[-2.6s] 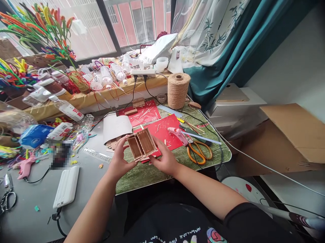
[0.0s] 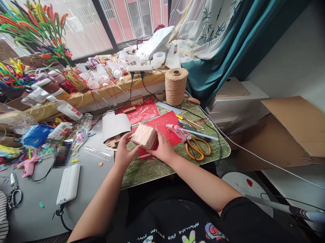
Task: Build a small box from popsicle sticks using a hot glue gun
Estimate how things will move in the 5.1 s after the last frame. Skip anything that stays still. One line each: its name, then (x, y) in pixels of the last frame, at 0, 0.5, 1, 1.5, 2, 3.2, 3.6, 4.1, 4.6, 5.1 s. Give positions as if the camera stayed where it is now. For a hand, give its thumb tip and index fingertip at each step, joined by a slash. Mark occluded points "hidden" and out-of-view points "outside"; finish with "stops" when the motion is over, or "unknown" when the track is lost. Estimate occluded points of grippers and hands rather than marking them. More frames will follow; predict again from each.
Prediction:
popsicle stick box: (144, 136) (142, 135) (137, 136) (135, 136) (137, 137) (137, 138) (136, 141) (143, 143) (143, 143) (143, 138)
left hand: (141, 145)/(134, 134) (140, 145)/(144, 139) (140, 147)/(122, 135) (139, 148)/(122, 134) (139, 150)/(129, 143) (126, 138)/(127, 132) (122, 135)/(134, 133) (132, 135)/(144, 132) (131, 136)/(143, 132) (138, 141)/(134, 133)
right hand: (146, 151)/(155, 128) (145, 150)/(150, 132) (150, 149)/(146, 136) (149, 149)/(145, 141) (148, 144)/(147, 145) (151, 145)/(153, 134) (147, 152)/(144, 136) (148, 154)/(152, 131) (146, 154)/(152, 130) (149, 149)/(153, 129)

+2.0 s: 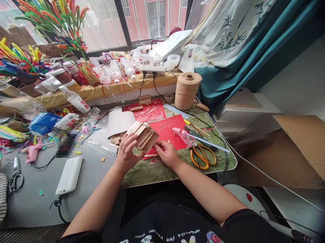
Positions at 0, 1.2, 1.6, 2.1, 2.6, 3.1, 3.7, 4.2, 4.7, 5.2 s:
popsicle stick box: (144, 137) (143, 138) (142, 141) (149, 145) (149, 145) (149, 139) (147, 143) (143, 138) (138, 134) (147, 141)
popsicle stick: (150, 155) (150, 155) (150, 155) (150, 155) (150, 155) (150, 155) (150, 155) (150, 155) (152, 157) (143, 140)
left hand: (144, 151)/(137, 143) (133, 138)/(134, 131) (130, 134)/(140, 133) (139, 135)/(150, 133) (138, 135)/(149, 133) (145, 142)/(141, 133) (137, 135)/(140, 130) (145, 152)/(133, 130) (141, 146)/(125, 127) (148, 155)/(136, 131)
right hand: (154, 146)/(153, 147) (158, 147)/(160, 136) (152, 154)/(152, 137) (154, 156)/(161, 133) (152, 156)/(161, 132) (155, 151)/(161, 132) (154, 150)/(156, 143) (156, 147)/(158, 142) (152, 158)/(153, 160) (145, 141)/(144, 139)

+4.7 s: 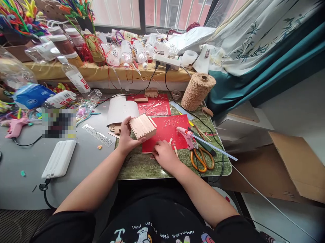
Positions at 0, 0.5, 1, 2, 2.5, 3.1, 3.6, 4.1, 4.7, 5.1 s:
popsicle stick box: (143, 127) (150, 135) (153, 136) (153, 136) (153, 136) (153, 136) (153, 136) (155, 136) (156, 139) (156, 140)
bunch of popsicle sticks: hidden hidden hidden (119, 131) (117, 123) (132, 136) (128, 144) (128, 142) stops
popsicle stick: (154, 153) (150, 134) (170, 138) (172, 146) (173, 146) (172, 146) (171, 145) (171, 151) stops
left hand: (146, 139)/(131, 117) (151, 150)/(142, 123) (146, 145)/(140, 122) (121, 133)/(123, 132) (121, 122)/(122, 121) (135, 130)/(135, 127) (134, 137)/(132, 129) (153, 149)/(144, 123) (156, 153)/(148, 128) (156, 153)/(148, 128)
right hand: (153, 153)/(154, 155) (153, 135)/(151, 133) (171, 142)/(170, 139) (172, 151)/(170, 151) (173, 152)/(170, 151) (172, 152)/(170, 151) (172, 151)/(169, 151) (170, 154)/(172, 140) (163, 152)/(155, 143) (162, 152)/(154, 144)

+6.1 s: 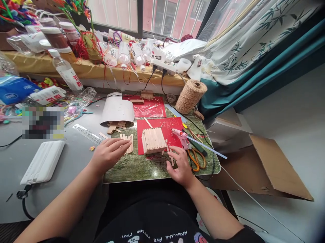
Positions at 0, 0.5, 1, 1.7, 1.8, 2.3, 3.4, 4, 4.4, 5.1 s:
popsicle stick: (128, 140) (152, 149) (151, 144) (143, 139) (143, 139) (143, 139) (144, 140) (145, 138) stops
left hand: (125, 150)/(133, 147) (144, 164)/(159, 167) (145, 163)/(158, 166) (143, 155)/(140, 123) (144, 155)/(141, 124) (146, 154)/(141, 124) (146, 153)/(142, 126) (145, 150)/(143, 129) (149, 150)/(148, 132) (148, 148)/(147, 130)
right hand: (170, 162)/(168, 154) (154, 163)/(153, 141) (152, 165)/(149, 135) (146, 152)/(140, 127) (146, 152)/(139, 127) (145, 151)/(138, 126) (147, 149)/(139, 131) (165, 154)/(160, 151) (184, 145)/(193, 139) (179, 137)/(179, 133)

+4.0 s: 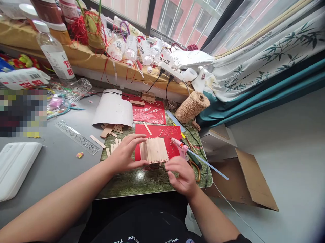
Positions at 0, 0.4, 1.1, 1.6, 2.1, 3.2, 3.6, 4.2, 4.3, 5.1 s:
pink hot glue gun with long glue stick: (181, 148) (181, 149) (183, 147) (189, 149) (168, 143) (170, 152) (172, 159) (178, 157) (183, 153) (183, 151)
popsicle stick: (148, 150) (150, 151) (149, 150) (146, 149) (142, 145) (143, 146) (143, 147) (144, 147) (146, 149) (149, 151)
left hand: (146, 163)/(148, 141) (151, 164)/(153, 143) (150, 161)/(151, 141) (147, 160)/(146, 138) (143, 157)/(142, 134) (142, 159)/(141, 135) (143, 159)/(141, 135) (145, 161)/(144, 137) (147, 161)/(145, 137) (149, 163)/(150, 142)
right hand: (169, 172)/(166, 168) (184, 158)/(193, 153) (181, 149)/(180, 145) (184, 152)/(179, 146) (164, 149)/(156, 141) (166, 158)/(157, 151) (169, 165)/(160, 164) (172, 163)/(165, 159) (175, 158)/(166, 151) (174, 154)/(169, 146)

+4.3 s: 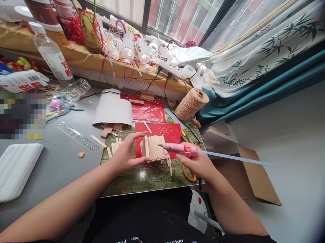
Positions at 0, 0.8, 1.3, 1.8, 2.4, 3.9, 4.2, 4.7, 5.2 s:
pink hot glue gun with long glue stick: (184, 150) (184, 148) (185, 149) (181, 151) (180, 151) (183, 150) (184, 151) (180, 143) (169, 140)
left hand: (148, 158)/(145, 135) (150, 161)/(150, 139) (145, 158)/(147, 149) (146, 162)/(152, 155) (148, 162)/(153, 147) (136, 152)/(135, 135) (126, 158)/(131, 139) (129, 155)/(133, 138) (130, 154)/(131, 137)
right hand: (175, 155)/(166, 147) (175, 151)/(169, 143) (176, 150)/(171, 145) (173, 152)/(170, 146) (173, 153)/(170, 150) (176, 151)/(171, 142) (178, 151)/(173, 144) (175, 148)/(168, 142) (164, 145)/(157, 139)

